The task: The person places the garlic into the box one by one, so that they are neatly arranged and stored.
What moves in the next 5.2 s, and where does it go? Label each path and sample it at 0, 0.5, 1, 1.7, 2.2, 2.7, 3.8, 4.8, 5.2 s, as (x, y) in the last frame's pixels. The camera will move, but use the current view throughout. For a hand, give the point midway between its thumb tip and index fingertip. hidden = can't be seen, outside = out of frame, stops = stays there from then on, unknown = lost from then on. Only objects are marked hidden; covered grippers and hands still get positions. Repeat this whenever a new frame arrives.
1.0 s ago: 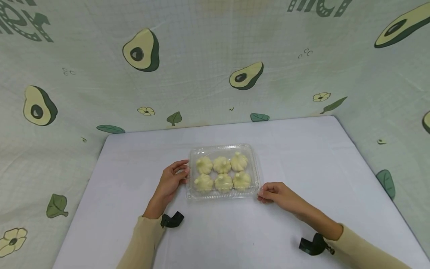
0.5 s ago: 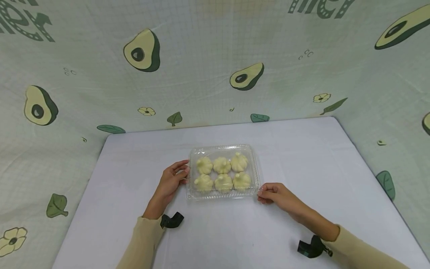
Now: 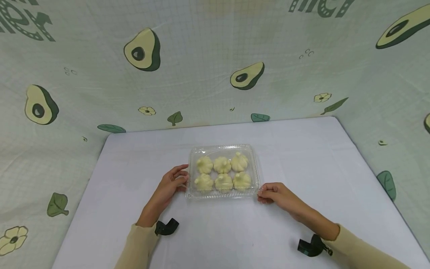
clear plastic box of garlic: (222, 172) (222, 171) (223, 170) (224, 163) stops
left hand: (187, 172) (190, 194) (192, 201) (195, 190) stops
right hand: (260, 199) (259, 199) (259, 197) (258, 190) stops

